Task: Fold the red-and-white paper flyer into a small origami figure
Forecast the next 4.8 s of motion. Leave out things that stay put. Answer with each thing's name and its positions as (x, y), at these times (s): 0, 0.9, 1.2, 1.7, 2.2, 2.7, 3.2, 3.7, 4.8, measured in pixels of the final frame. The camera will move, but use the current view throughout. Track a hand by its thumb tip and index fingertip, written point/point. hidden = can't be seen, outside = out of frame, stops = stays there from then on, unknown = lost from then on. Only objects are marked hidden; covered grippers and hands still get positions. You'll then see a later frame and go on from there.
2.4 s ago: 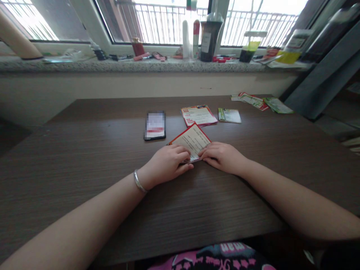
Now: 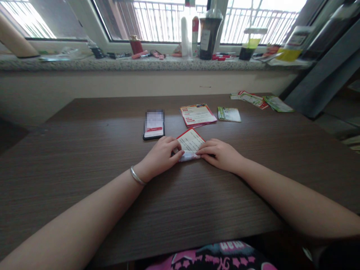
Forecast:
red-and-white paper flyer: (190, 147) (190, 147) (190, 147) (190, 146) (192, 141) stops
left hand: (184, 153)/(181, 152) (183, 153)/(182, 151) (183, 153)/(183, 152) (182, 152)/(183, 153) (185, 156)/(189, 151) (185, 155)/(187, 149) (187, 159)/(191, 149) (188, 161)/(193, 149) (191, 163)/(196, 151)

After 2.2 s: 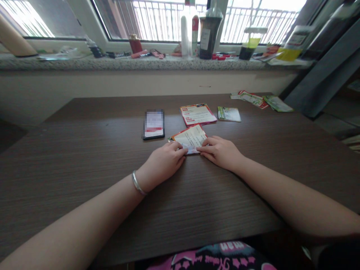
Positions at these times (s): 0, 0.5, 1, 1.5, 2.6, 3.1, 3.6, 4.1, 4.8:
left hand: (185, 157)/(189, 152) (185, 156)/(187, 150) (188, 160)/(191, 149) (188, 162)/(194, 150) (192, 164)/(196, 152) stops
right hand: (202, 154)/(197, 151) (201, 154)/(196, 151) (201, 154)/(196, 151) (200, 154)/(195, 151) (204, 155)/(198, 155) (204, 156)/(199, 156) (207, 152)/(202, 154) (207, 153)/(200, 153) (211, 152)/(206, 156)

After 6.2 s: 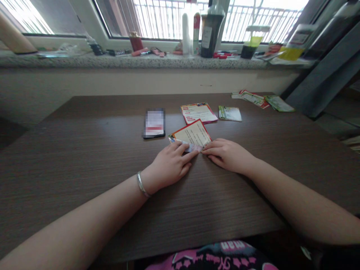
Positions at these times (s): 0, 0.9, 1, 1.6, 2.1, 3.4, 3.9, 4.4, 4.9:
red-and-white paper flyer: (194, 139) (194, 140) (195, 140) (195, 140) (195, 141) (200, 157) (198, 153) (199, 151) (202, 149)
left hand: (192, 164)/(198, 151) (183, 161)/(189, 154) (180, 160)/(188, 155) (171, 157)/(181, 156) (172, 158)/(179, 157) (189, 164)/(185, 153) (190, 160)/(191, 149) (193, 169)/(194, 158) (193, 164)/(198, 156)
right hand: (209, 156)/(203, 155) (207, 157)/(203, 156) (208, 157)/(202, 156) (209, 158)/(203, 156) (218, 155)/(219, 159) (213, 152)/(205, 147) (210, 167)/(200, 156) (209, 164)/(207, 156) (208, 166)/(206, 164)

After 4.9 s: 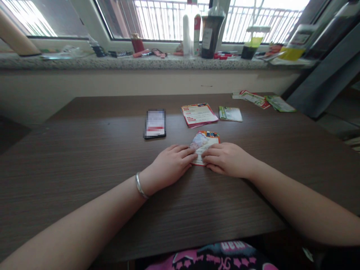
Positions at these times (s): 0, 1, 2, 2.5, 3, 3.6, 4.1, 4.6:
red-and-white paper flyer: (202, 149) (212, 148) (213, 148) (212, 142) (217, 140) stops
left hand: (193, 164)/(198, 156) (190, 167)/(201, 153) (190, 169)/(201, 159) (191, 171)/(204, 160) (192, 171)/(204, 161) (192, 171)/(202, 161) stops
right hand: (208, 166)/(206, 164) (213, 148)/(215, 150) (217, 148)/(221, 151) (208, 152)/(212, 153) (205, 156)/(208, 155) stops

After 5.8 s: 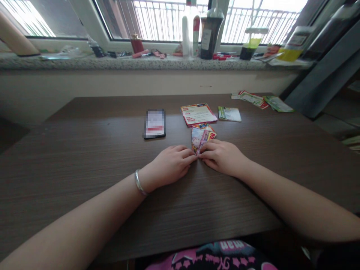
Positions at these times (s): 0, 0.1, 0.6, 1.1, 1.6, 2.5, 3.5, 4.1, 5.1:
red-and-white paper flyer: (202, 139) (203, 139) (202, 141) (202, 138) (203, 140) (203, 142) (204, 141) (199, 156) (201, 169)
left hand: (191, 165)/(199, 159) (191, 165)/(199, 160) (191, 166)/(198, 163) (192, 164)/(199, 159) (192, 165)/(198, 163) (190, 169)/(196, 165) (192, 170)/(200, 166) (197, 172)/(198, 149) (197, 191)/(191, 158)
right hand: (204, 159)/(199, 159) (204, 159)/(200, 159) (211, 151)/(206, 152) (205, 157)/(199, 158) (215, 146)/(210, 146) (223, 136)/(220, 135) (208, 143)/(216, 125) (206, 155)/(201, 145) (211, 174)/(199, 156)

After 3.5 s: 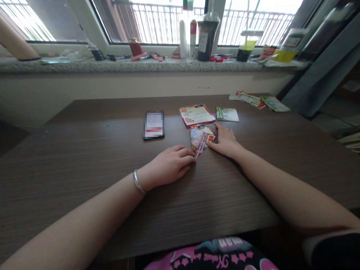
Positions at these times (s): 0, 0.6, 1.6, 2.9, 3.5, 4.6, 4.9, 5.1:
red-and-white paper flyer: (201, 140) (196, 154) (198, 166) (194, 168) (197, 167) (190, 169) stops
left hand: (189, 167)/(197, 163) (194, 169)/(195, 147) (194, 186)/(188, 155) (175, 175)/(176, 155) (184, 179)/(195, 172) (188, 191)/(190, 171) (194, 204)/(197, 191) (195, 213)/(190, 193)
right hand: (205, 142)/(213, 124) (203, 153)/(198, 143) (208, 171)/(196, 154) (205, 179)/(198, 153) (206, 181)/(203, 137) (205, 187)/(201, 181) (206, 187)/(200, 185) (206, 181)/(203, 182)

